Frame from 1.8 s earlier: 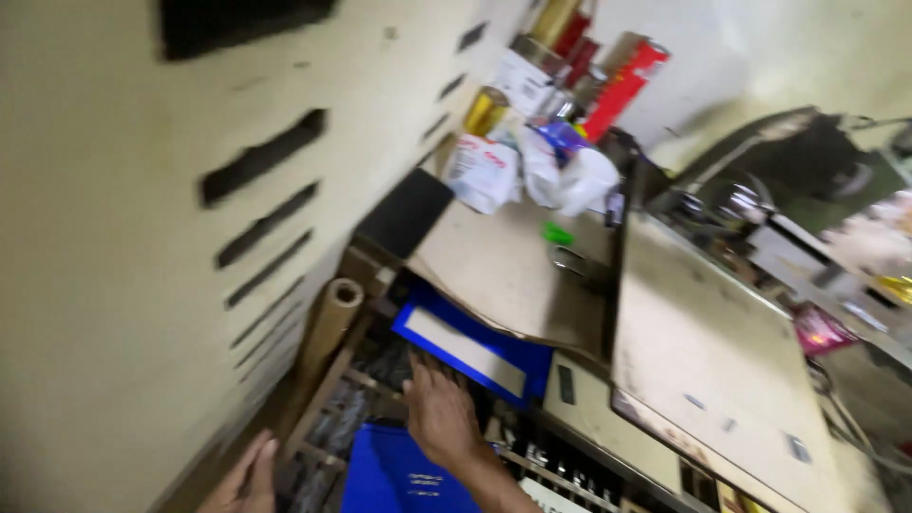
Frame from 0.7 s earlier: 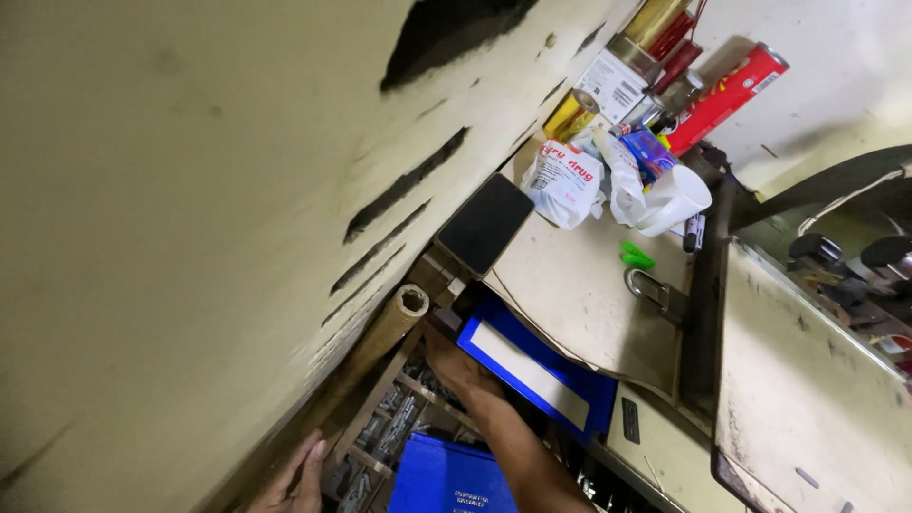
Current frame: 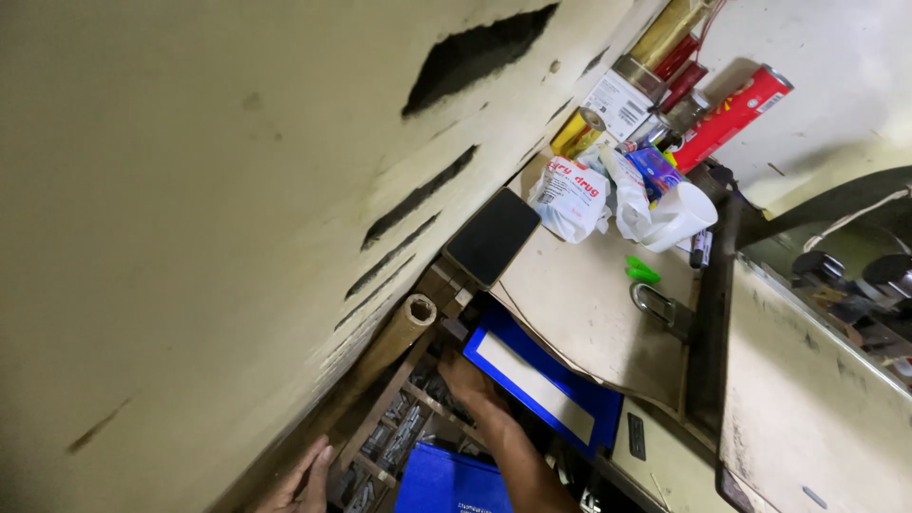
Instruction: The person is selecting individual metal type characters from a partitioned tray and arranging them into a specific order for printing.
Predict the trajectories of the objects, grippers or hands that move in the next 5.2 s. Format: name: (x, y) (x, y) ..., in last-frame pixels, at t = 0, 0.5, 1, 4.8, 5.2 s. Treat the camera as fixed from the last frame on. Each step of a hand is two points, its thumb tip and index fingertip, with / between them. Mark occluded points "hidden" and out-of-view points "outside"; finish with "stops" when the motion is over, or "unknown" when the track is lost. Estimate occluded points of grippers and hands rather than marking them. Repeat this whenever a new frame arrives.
right hand: (445, 348)/(440, 355) (431, 409)/(433, 414) outside outside outside

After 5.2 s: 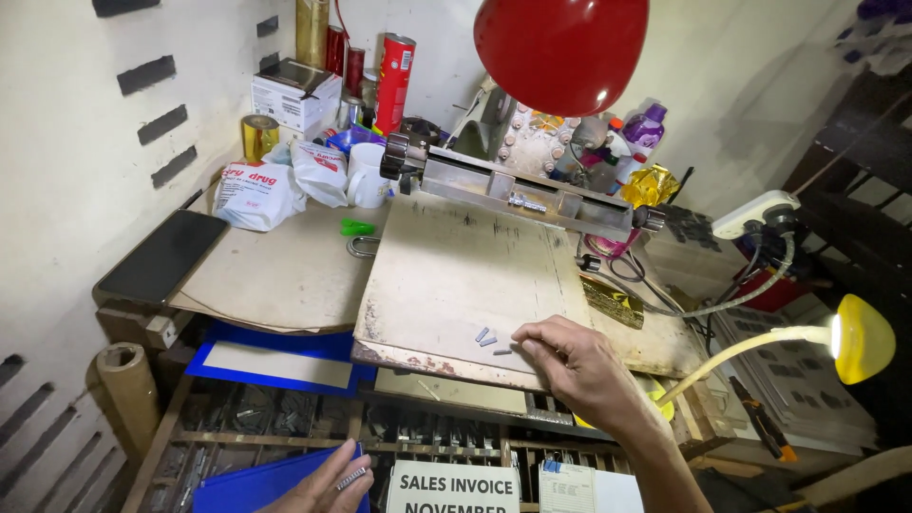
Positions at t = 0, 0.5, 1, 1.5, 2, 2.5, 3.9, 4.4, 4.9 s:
row of metal type: (349, 479) (355, 481) (365, 467) (378, 448) (373, 450) (370, 444) hidden (442, 378) (449, 318)
right hand: (526, 354)/(512, 351) (514, 348)/(503, 347) (488, 334)/(484, 333) (489, 323)/(490, 330) (501, 337)/(493, 336) (500, 339)/(503, 342) (495, 339)/(489, 330) (499, 343)/(491, 337) (467, 334)/(453, 310)

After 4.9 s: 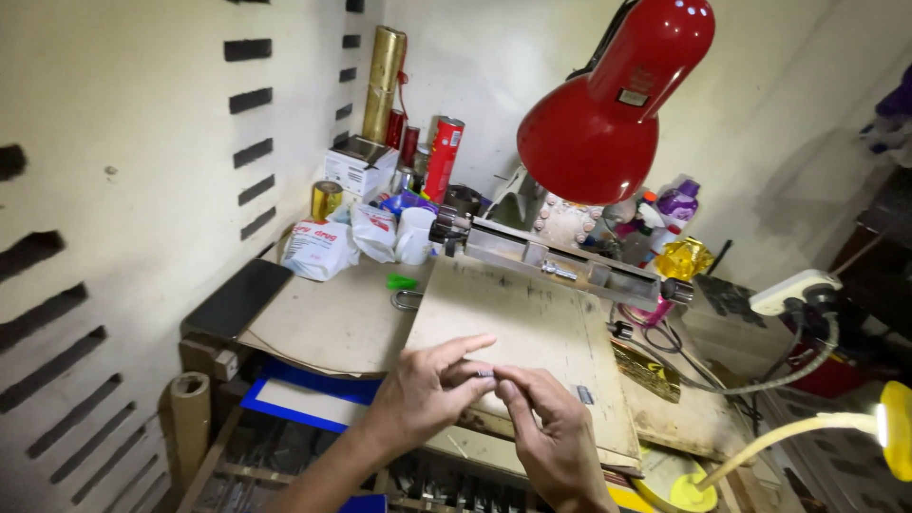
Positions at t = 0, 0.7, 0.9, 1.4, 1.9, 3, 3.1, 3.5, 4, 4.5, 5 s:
row of metal type: (484, 375) hidden hidden hidden (450, 347) (437, 347) (439, 345) (460, 339) hidden hidden hidden
left hand: (492, 387)/(492, 340) (426, 366)/(446, 316) (430, 364)/(440, 307) (432, 370)/(442, 305) (459, 357)/(449, 312) (453, 356)/(447, 322) (453, 357)/(447, 323) (474, 357)/(474, 319) (508, 391)/(513, 370) (524, 416)/(529, 398) (525, 426)/(517, 376)
right hand: (500, 392)/(488, 368) (440, 350)/(449, 358) (441, 352)/(449, 355) (446, 351)/(451, 339) (494, 370)/(495, 351) (455, 381)/(447, 339) (457, 380)/(452, 339) (500, 368)/(505, 335) (504, 412)/(500, 364) (495, 426)/(492, 387) (496, 437)/(500, 395)

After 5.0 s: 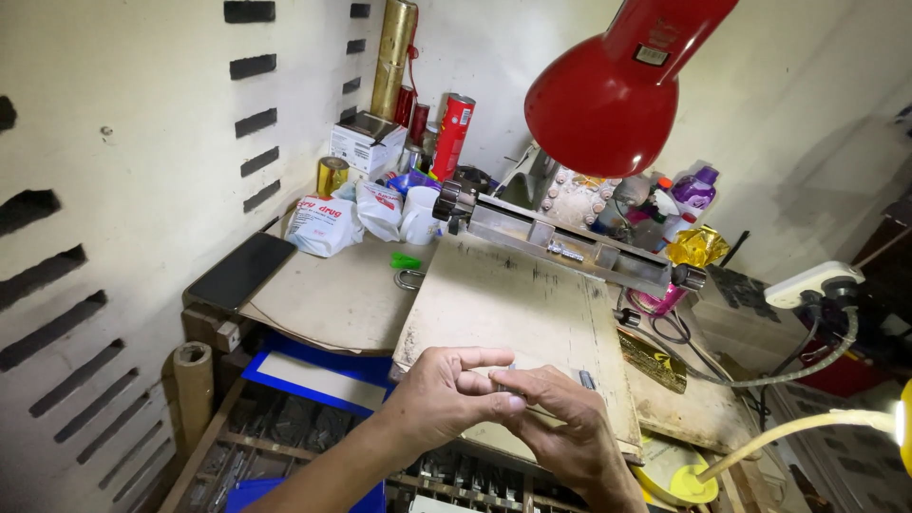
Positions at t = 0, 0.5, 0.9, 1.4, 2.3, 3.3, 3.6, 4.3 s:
left hand: (521, 405)/(517, 356) (523, 405)/(513, 362) (522, 413)/(515, 368) (525, 421)/(518, 370) (527, 419)/(521, 370) outside outside outside
right hand: (492, 414)/(497, 373) (509, 422)/(513, 386) (510, 425)/(516, 383) (512, 427)/(515, 394) (512, 431)/(518, 391) outside outside outside

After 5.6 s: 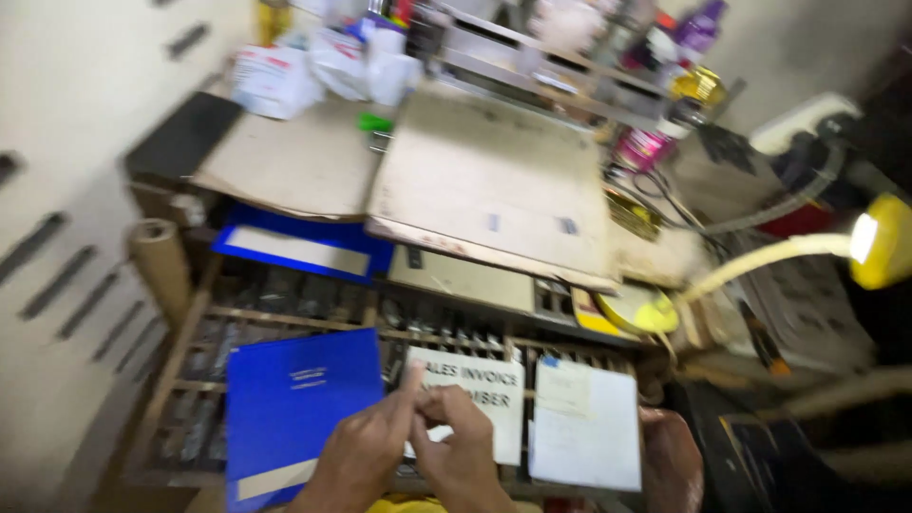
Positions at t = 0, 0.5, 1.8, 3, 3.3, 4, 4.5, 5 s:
row of metal type: hidden hidden (520, 176) (516, 179) (512, 176) (508, 183) (514, 184) (573, 208)
left hand: (397, 425)/(418, 366) (458, 418)/(472, 369) (521, 168)/(529, 165) (517, 165)/(525, 165) (524, 185)/(528, 167) (511, 154)/(523, 174) (519, 196)/(526, 165) (533, 213)/(563, 186)
right hand: (418, 413)/(417, 410) (454, 404)/(461, 401) (525, 199)/(533, 175) (528, 197)/(521, 174) (527, 203)/(530, 173) (522, 199)/(517, 174) (528, 206)/(522, 180) (522, 247)/(563, 219)

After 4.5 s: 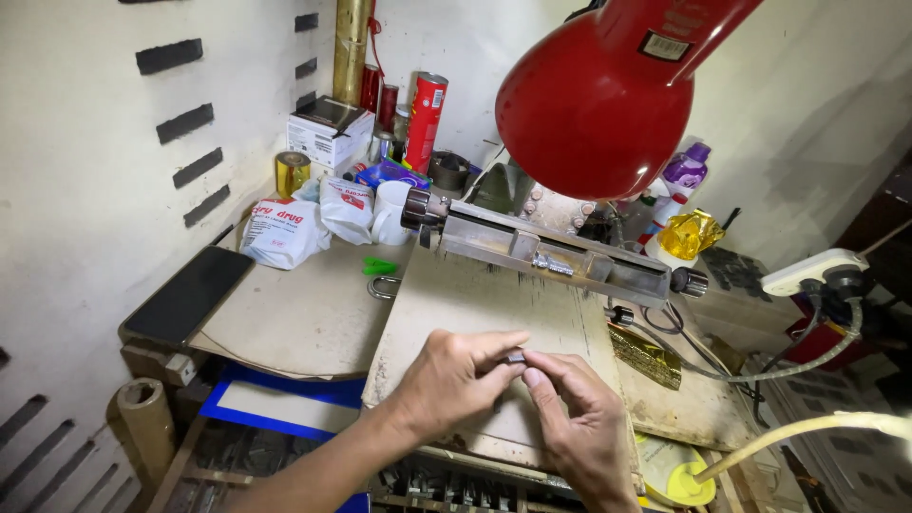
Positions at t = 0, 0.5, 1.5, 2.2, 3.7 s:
row of metal type: (513, 358) (578, 395) (540, 402) (545, 399) (521, 377)
left hand: (519, 372)/(525, 336) (534, 403)/(564, 384) (525, 388)/(548, 354) (530, 392)/(562, 369) (514, 388)/(529, 345)
right hand: (529, 383)/(522, 352) (525, 430)/(569, 401) (524, 414)/(573, 408) (526, 412)/(578, 389) (525, 391)/(520, 363)

